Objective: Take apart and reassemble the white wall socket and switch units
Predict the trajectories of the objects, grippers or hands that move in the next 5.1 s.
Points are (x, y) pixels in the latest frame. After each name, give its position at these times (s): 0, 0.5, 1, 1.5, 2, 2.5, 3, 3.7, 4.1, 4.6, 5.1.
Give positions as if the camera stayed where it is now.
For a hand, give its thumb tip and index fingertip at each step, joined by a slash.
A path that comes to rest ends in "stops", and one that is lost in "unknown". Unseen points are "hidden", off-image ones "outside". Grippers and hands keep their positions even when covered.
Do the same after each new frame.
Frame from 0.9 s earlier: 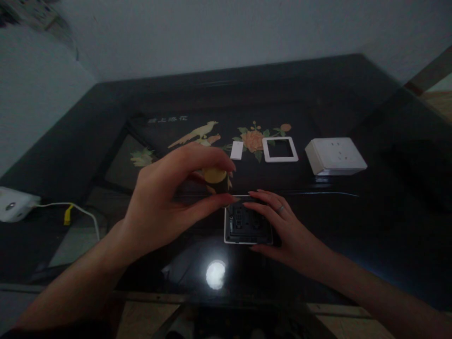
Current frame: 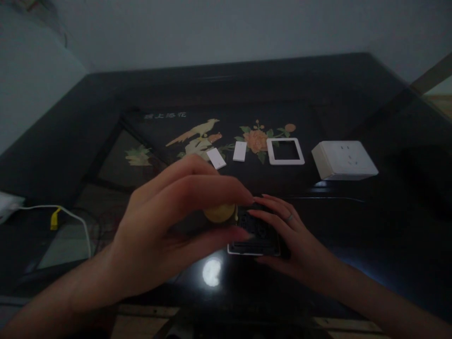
yellow and black screwdriver: (222, 213) (215, 203) (217, 210) (216, 204) (222, 188) (229, 198) (227, 189) (227, 201) (233, 204) (226, 196) (229, 195)
left hand: (247, 236)/(249, 202) (245, 224)/(244, 195) (247, 226)/(243, 195) (241, 216)/(242, 195) (233, 201)/(249, 167) (234, 212)/(263, 184) (231, 203)/(264, 173) (263, 223)/(251, 205) (263, 226)/(255, 196) (256, 209)/(251, 197) (256, 206)/(255, 190)
right hand: (259, 252)/(249, 215) (252, 259)/(247, 212) (253, 253)/(246, 213) stops

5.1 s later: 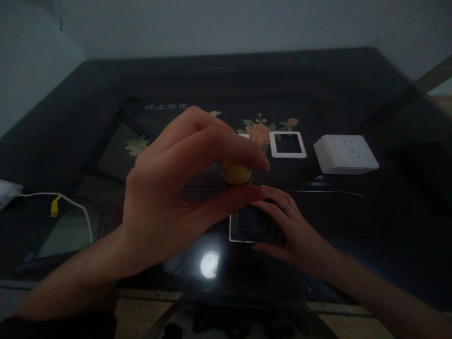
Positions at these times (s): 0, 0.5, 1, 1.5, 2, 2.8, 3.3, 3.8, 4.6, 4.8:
yellow and black screwdriver: (237, 174) (236, 171) (236, 168) (238, 170) (239, 176) (241, 179) (242, 180) (194, 146) (232, 174) (233, 175)
left hand: (263, 186)/(264, 167) (263, 187)/(262, 164) (255, 183)/(268, 151) (262, 186)/(270, 156) (267, 188)/(266, 169) (255, 196)/(278, 166) (257, 200)/(281, 161) (177, 149)/(165, 111) (219, 182)/(227, 173) (225, 179)/(231, 170)

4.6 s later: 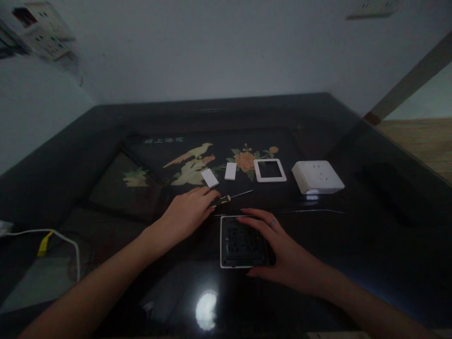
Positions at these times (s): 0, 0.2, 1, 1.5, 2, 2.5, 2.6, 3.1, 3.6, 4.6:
white rocker button: (230, 171) (230, 171) (229, 171) (247, 190) (252, 237) stops
left hand: (211, 208)/(218, 199) (216, 205)/(220, 196) (226, 232)/(237, 224) (230, 239)/(239, 227) (233, 247)/(240, 226) stops
right hand: (249, 274)/(238, 222) (248, 274)/(236, 223) (225, 173)/(224, 163) (254, 200)/(244, 181) (257, 255)/(246, 231) (255, 259)/(244, 233) (255, 260)/(245, 234) (257, 262)/(246, 240) (258, 256)/(246, 241) (259, 251)/(245, 239)

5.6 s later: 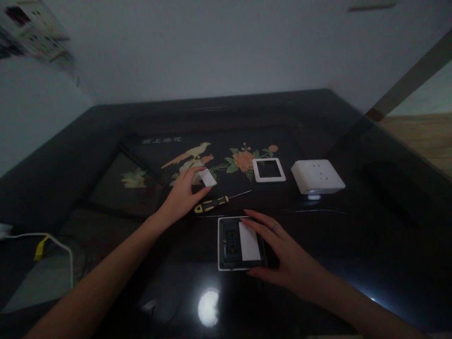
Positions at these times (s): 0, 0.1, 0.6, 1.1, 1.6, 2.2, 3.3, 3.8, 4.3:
white rocker button: (207, 177) (208, 179) (210, 186) (231, 241) stops
left hand: (209, 188)/(206, 171) (213, 187)/(207, 169) (212, 196)/(210, 178) (225, 257)/(230, 244) (229, 262)/(233, 246) (231, 250)/(234, 242) (231, 245)/(235, 237) (229, 245)/(237, 224) (227, 244)/(238, 224)
right hand: (253, 270)/(241, 223) (252, 273)/(242, 221) (254, 272)/(242, 221) (253, 274)/(242, 221) (252, 274)/(242, 222) (251, 275)/(242, 222) (250, 275)/(242, 222) (251, 259)/(244, 222) (262, 229)/(255, 205)

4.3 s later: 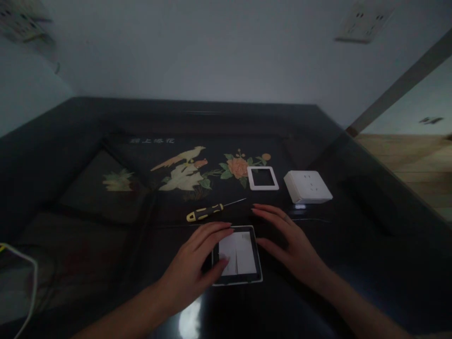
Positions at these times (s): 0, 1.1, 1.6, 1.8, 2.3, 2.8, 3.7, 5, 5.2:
switch base with black mechanism: (237, 257) (235, 267) (235, 267) (235, 267) (237, 266) (237, 261) stops
white square switch frame: (263, 178) (251, 183) (235, 252) (238, 253) (238, 256) (237, 254) stops
left hand: (222, 254)/(235, 233) (210, 233)/(218, 218) (221, 279)/(227, 218) (222, 272)/(229, 219) (224, 284)/(233, 225) (226, 288)/(232, 229) (227, 288)/(234, 226) (227, 276)/(229, 223) (227, 275)/(229, 224)
right hand: (258, 238)/(251, 213) (251, 199)/(247, 170) (253, 274)/(220, 237) (255, 274)/(225, 237) (255, 283)/(227, 238) (253, 284)/(237, 232) (249, 283)/(237, 229) (246, 277)/(235, 226) (247, 277)/(234, 226)

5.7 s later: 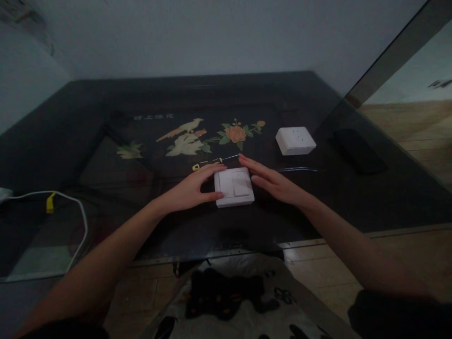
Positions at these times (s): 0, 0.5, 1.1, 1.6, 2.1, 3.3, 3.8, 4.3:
switch base with black mechanism: (234, 189) (234, 191) (235, 190) (235, 190) (234, 192) (308, 170) (305, 160) (299, 154)
white rocker button: (240, 184) (240, 185) (241, 185) (240, 184) (240, 185) (316, 164) (314, 153) (308, 148)
white rocker button: (227, 185) (227, 186) (227, 186) (226, 182) (226, 182) (305, 163) (302, 152) (298, 147)
white square switch frame: (234, 186) (234, 187) (235, 189) (234, 189) (234, 189) (308, 167) (305, 157) (300, 152)
left hand: (224, 195)/(228, 169) (219, 176)/(227, 169) (218, 178)/(226, 170) (217, 181)/(226, 170) (225, 214)/(227, 170) (303, 184)/(301, 155) (299, 172)/(297, 145) (292, 166)/(284, 134)
right hand: (247, 180)/(236, 163) (245, 173)/(233, 168) (239, 166)/(231, 171) (243, 165)/(232, 169) (245, 211)/(235, 169) (310, 184)/(310, 149) (307, 172)/(305, 141) (309, 157)/(312, 130)

